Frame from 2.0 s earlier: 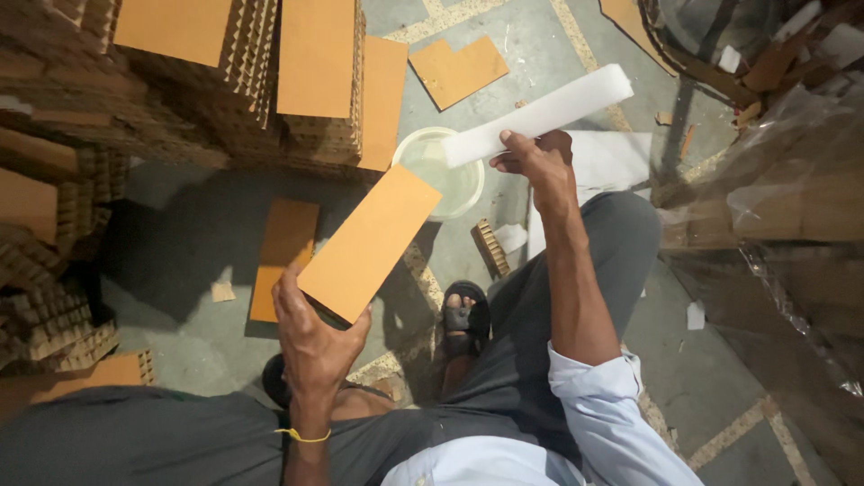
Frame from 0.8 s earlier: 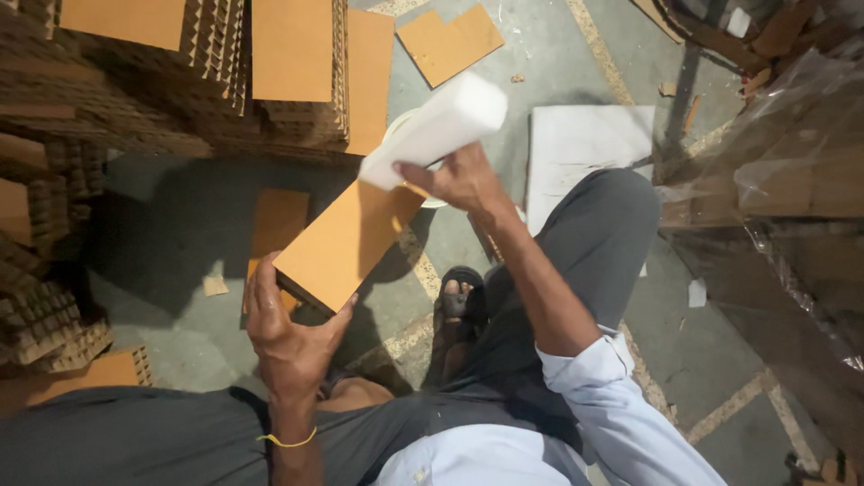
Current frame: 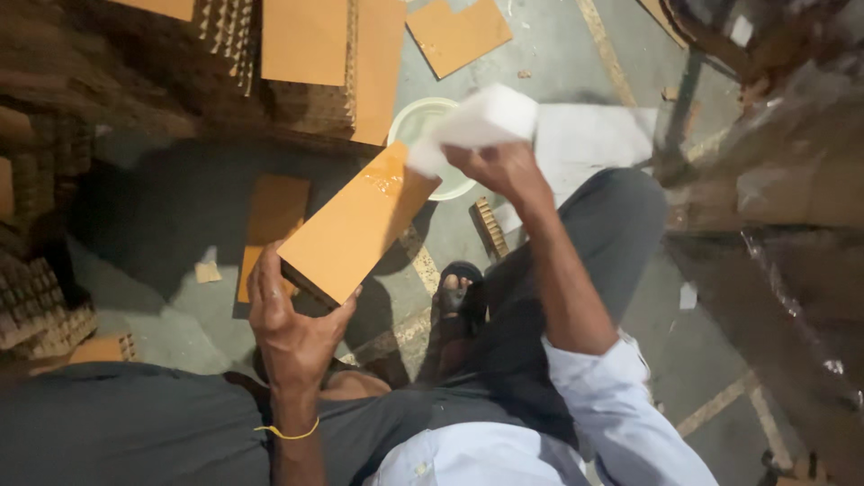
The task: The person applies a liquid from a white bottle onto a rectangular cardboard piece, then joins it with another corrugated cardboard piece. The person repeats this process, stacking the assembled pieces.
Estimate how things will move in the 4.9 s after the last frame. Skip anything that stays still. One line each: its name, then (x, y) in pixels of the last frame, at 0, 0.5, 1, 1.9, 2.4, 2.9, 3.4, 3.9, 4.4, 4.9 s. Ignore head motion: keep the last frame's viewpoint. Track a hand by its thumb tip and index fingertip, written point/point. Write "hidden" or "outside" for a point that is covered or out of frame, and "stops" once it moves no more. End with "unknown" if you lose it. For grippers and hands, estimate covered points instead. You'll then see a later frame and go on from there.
white foam strip: (471, 127) (442, 83) (456, 103) (512, 184) (517, 159) (499, 149) (493, 102) (481, 108) (560, 106) (528, 119)
right hand: (442, 148)/(444, 123) (417, 129)/(416, 113) (435, 128)/(450, 95) (474, 180)/(495, 164) (468, 181)/(476, 166) (466, 170)/(472, 159) (467, 127)/(472, 119) (470, 141)/(482, 120) (524, 138)/(535, 131) (511, 129)/(499, 136)

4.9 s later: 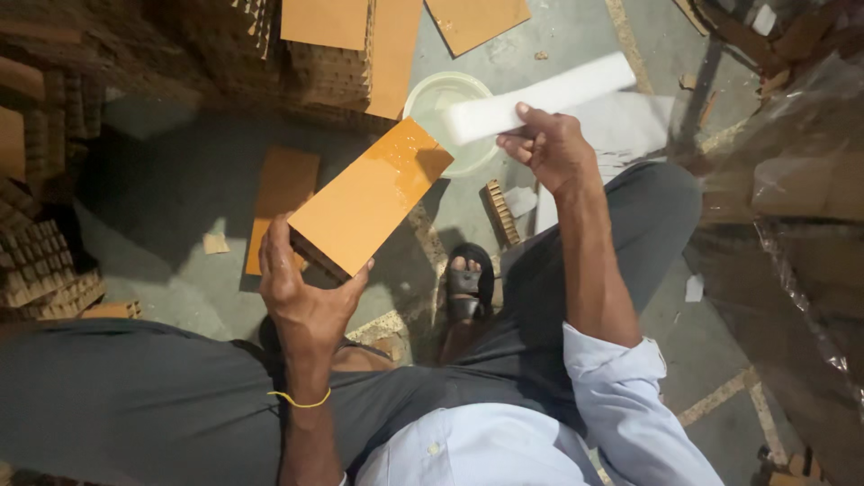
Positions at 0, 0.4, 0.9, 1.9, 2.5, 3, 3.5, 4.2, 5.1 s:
short honeycomb cardboard block: (370, 197) (357, 212) (368, 200) (375, 211) (380, 212) (379, 202) (372, 200) (383, 198) (358, 197)
white foam strip: (540, 99) (436, 110) (544, 101) (446, 104) (450, 118) (534, 126) (515, 110) (527, 127) (525, 69)
left hand: (364, 259)/(302, 209) (368, 258)/(293, 215) (363, 259)/(297, 212) (377, 259)/(303, 204) (378, 260)/(311, 204) (366, 261)/(296, 204) (362, 258)/(297, 206) (369, 263)/(308, 200) (349, 268)/(268, 208)
right hand: (522, 108)/(511, 116) (409, 176)/(415, 145) (488, 130)/(489, 124) (400, 159)/(406, 135) (407, 162)/(411, 133) (491, 143)/(505, 119) (477, 142)/(483, 124) (475, 141)/(487, 125) (493, 99)/(499, 87)

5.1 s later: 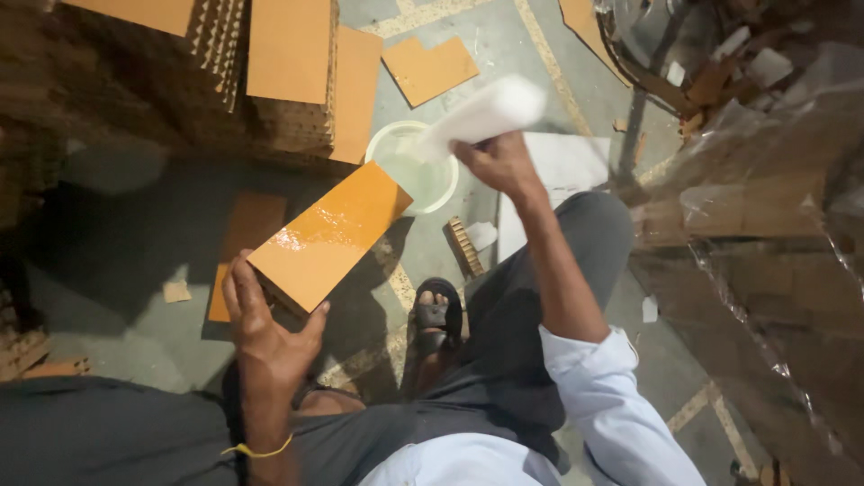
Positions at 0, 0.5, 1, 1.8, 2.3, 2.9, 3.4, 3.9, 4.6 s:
short honeycomb cardboard block: (331, 236) (345, 236) (343, 233) (351, 230) (355, 223) (355, 235) (345, 230) (345, 224) (355, 233)
white foam strip: (481, 119) (446, 136) (539, 137) (457, 136) (505, 136) (446, 124) (480, 157) (476, 187) (442, 165)
left hand: (323, 304)/(242, 248) (327, 311)/(252, 246) (336, 303)/(265, 245) (367, 282)/(275, 229) (359, 285)/(278, 229) (368, 284)/(283, 228) (362, 283)/(280, 229) (364, 283)/(277, 230) (363, 279)/(288, 225)
right hand: (454, 145)/(459, 135) (444, 169)/(453, 151) (510, 158)/(510, 158) (423, 175)/(419, 161) (470, 161)/(469, 158) (403, 169)/(402, 155) (423, 204)/(430, 181) (396, 242)/(393, 208) (358, 194)/(372, 156)

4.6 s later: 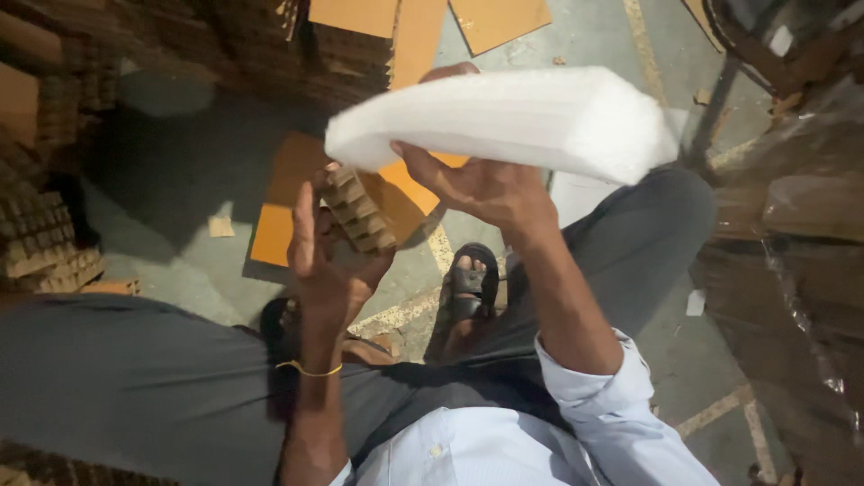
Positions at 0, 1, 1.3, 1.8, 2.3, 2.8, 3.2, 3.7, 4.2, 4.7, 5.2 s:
short honeycomb cardboard block: (391, 189) (394, 176) (391, 172) (390, 161) (398, 170) (389, 177) (387, 174) (396, 168) (388, 177) (389, 165) (379, 180)
white foam strip: (497, 119) (512, 103) (550, 141) (524, 172) (552, 160) (548, 111) (528, 134) (540, 208) (523, 161) (477, 199) (593, 94)
left hand: (396, 238)/(322, 175) (402, 235)/(317, 172) (393, 239)/(311, 167) (388, 233)/(307, 165) (395, 234)/(310, 167) (391, 241)/(315, 172) (389, 238)/(312, 173) (387, 236)/(312, 171) (384, 242)/(314, 173) (368, 235)/(311, 170) (366, 245)/(292, 174)
right hand: (400, 146)/(418, 104) (463, 183)/(457, 136) (487, 164)/(494, 144) (469, 201)/(449, 166) (477, 181)/(477, 164) (488, 135)/(499, 111) (455, 185)/(468, 151) (486, 186)/(500, 168) (476, 147)/(490, 137) (417, 197)/(421, 175) (538, 112)/(541, 106)

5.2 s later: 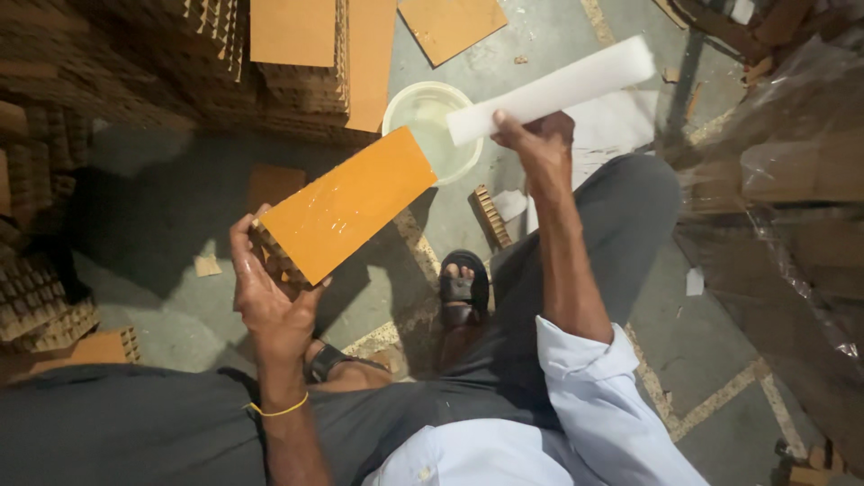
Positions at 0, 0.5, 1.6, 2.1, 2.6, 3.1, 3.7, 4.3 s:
short honeycomb cardboard block: (344, 205) (334, 218) (341, 200) (328, 201) (297, 158) (271, 187) (414, 176) (461, 110)
white foam strip: (551, 90) (430, 110) (474, 165) (568, 95) (530, 138) (496, 157) hidden hidden
left hand: (340, 270)/(255, 211) (332, 265)/(257, 214) (336, 266)/(248, 212) (318, 283)/(220, 226) (300, 278)/(186, 229) (283, 286)/(159, 253) (362, 287)/(306, 228) (148, 252)/(152, 230)
right hand: (498, 115)/(502, 109) (372, 152)/(376, 140) (420, 191)/(429, 178) (530, 101)/(524, 104) (517, 150)/(521, 153) (472, 165)/(478, 169) (430, 242)/(401, 184) (488, 169)/(455, 147)

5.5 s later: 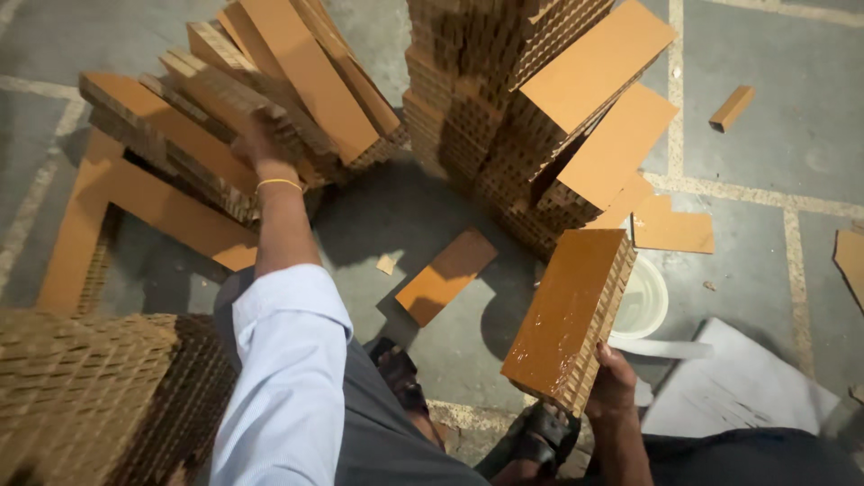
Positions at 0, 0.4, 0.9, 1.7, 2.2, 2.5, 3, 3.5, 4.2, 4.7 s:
short honeycomb cardboard block: (572, 319) (570, 308) (576, 295) (487, 318) (485, 321) (483, 317) (487, 323) (486, 312) (500, 330) (477, 334)
long honeycomb cardboard piece: (236, 103) (179, 26) (214, 209) (459, 319) (469, 321) (467, 319) (463, 319) (443, 290) (435, 230) (381, 240)
left hand: (259, 103)/(274, 112) (245, 147)/(240, 130) (353, 322)/(357, 277) (463, 349)/(440, 300) (468, 347)/(437, 294) (467, 346)/(436, 292) (468, 349)/(438, 291) (453, 348)/(447, 313) (455, 360)/(446, 309) (472, 336)/(403, 262)
right hand: (607, 347)/(577, 332) (608, 343)/(574, 324) (604, 357)/(593, 287) (516, 362)/(507, 290) (513, 359)/(506, 290) (511, 358)/(505, 290) (510, 361)/(505, 294) (538, 357)/(526, 283) (549, 370)/(515, 331) (511, 384)/(502, 310)

